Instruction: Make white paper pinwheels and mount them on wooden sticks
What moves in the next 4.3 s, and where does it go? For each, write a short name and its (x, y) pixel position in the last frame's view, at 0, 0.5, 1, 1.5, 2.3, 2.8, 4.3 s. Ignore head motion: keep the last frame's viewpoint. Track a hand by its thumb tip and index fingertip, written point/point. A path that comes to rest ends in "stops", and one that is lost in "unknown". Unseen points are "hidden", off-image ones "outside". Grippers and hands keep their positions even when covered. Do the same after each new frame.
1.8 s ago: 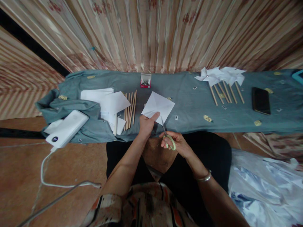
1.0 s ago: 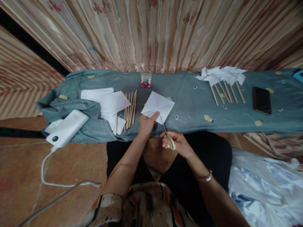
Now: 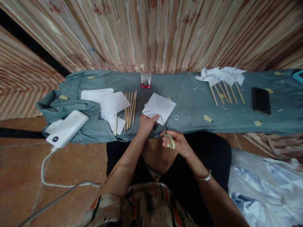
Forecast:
green-handled scissors: (166, 134) (166, 132) (166, 130) (166, 130) (166, 130) (166, 130) (178, 136)
right hand: (161, 138)/(161, 137) (162, 136)/(161, 136) (161, 135)/(161, 136) (161, 135)/(161, 136) (161, 135)/(161, 135) (161, 134)/(161, 135) (178, 142)/(172, 141)

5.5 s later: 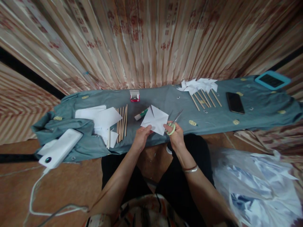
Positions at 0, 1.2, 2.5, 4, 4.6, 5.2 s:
white paper square: (155, 119) (147, 120) stops
green-handled scissors: (173, 124) (158, 142) (157, 143) (157, 140) stops
left hand: (151, 125)/(152, 126) (146, 122)/(145, 122) (146, 122)/(145, 122) (148, 123)/(147, 123) stops
right hand: (163, 124)/(167, 123) (153, 146)/(153, 148) (153, 148)/(154, 148) (151, 145)/(153, 146) stops

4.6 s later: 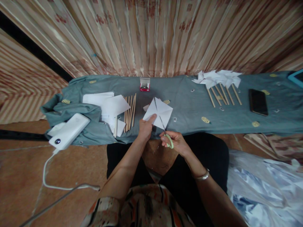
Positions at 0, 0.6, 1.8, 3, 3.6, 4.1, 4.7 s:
white paper square: (158, 113) (158, 113) (163, 126) (155, 108) (157, 110) stops
green-handled scissors: (166, 133) (165, 133) (183, 123) (169, 137) (168, 133) stops
left hand: (157, 114)/(155, 115) (157, 114)/(155, 115) (164, 124)/(160, 122) (156, 115)/(153, 118) (158, 117)/(154, 121) stops
right hand: (160, 138)/(161, 139) (159, 138)/(161, 139) (173, 127)/(176, 122) (163, 139)/(163, 145) (162, 136)/(162, 141) stops

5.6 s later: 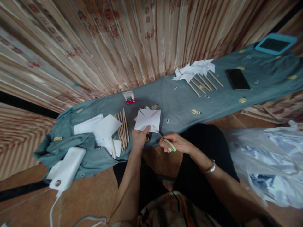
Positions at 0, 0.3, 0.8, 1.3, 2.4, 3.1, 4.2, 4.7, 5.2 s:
white paper square: (148, 120) (148, 120) (148, 120) (148, 120) (150, 121) (149, 121) (154, 115) (145, 112) (149, 113)
green-handled scissors: (164, 138) (164, 138) (163, 138) (162, 137) (161, 137) (161, 136) (187, 124) (184, 108) (179, 107)
left hand: (150, 126)/(148, 130) (150, 126)/(148, 131) (151, 126)/(148, 130) (151, 127)/(148, 131) (152, 127)/(148, 130) (151, 127)/(148, 130) (153, 122)/(152, 123) (144, 118)/(144, 119) (147, 125)/(143, 120)
right hand: (159, 146)/(161, 148) (159, 147)/(162, 147) (158, 146)/(160, 147) (158, 145)/(159, 145) (157, 142)/(159, 145) (156, 143)/(159, 144) (180, 128)/(181, 125) (184, 112)/(188, 106) (179, 110)/(181, 106)

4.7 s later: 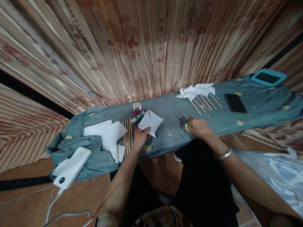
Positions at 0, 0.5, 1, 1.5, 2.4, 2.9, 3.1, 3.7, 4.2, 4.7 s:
green and white glue stick: (138, 117) (138, 117) (138, 117) (138, 117) (153, 123) (164, 115) (164, 114) (163, 116) (159, 118) (158, 118)
white glue stick cap: (134, 120) (134, 120) (134, 120) (134, 120) (146, 129) (137, 124) (136, 124) (133, 126) stops
left hand: (150, 128)/(149, 129) (151, 135)/(148, 130) (160, 134)/(158, 125) (159, 135)/(157, 127) (151, 128)/(151, 124) (139, 125)/(141, 121) (140, 125)/(141, 119) (158, 136)/(158, 128) stops
right hand: (186, 127)/(189, 122) (182, 125)/(183, 121) (182, 126)/(183, 122) (184, 126)/(186, 125) (150, 122)/(151, 124) (163, 110)/(163, 115) (162, 112)/(163, 114) (160, 114)/(161, 117) (157, 118)/(159, 115) (155, 119)/(156, 116)

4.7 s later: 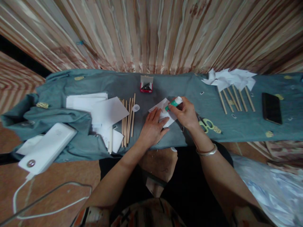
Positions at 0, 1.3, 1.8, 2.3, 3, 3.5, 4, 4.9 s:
right hand: (169, 106)/(171, 102) (163, 109)/(166, 107) unknown

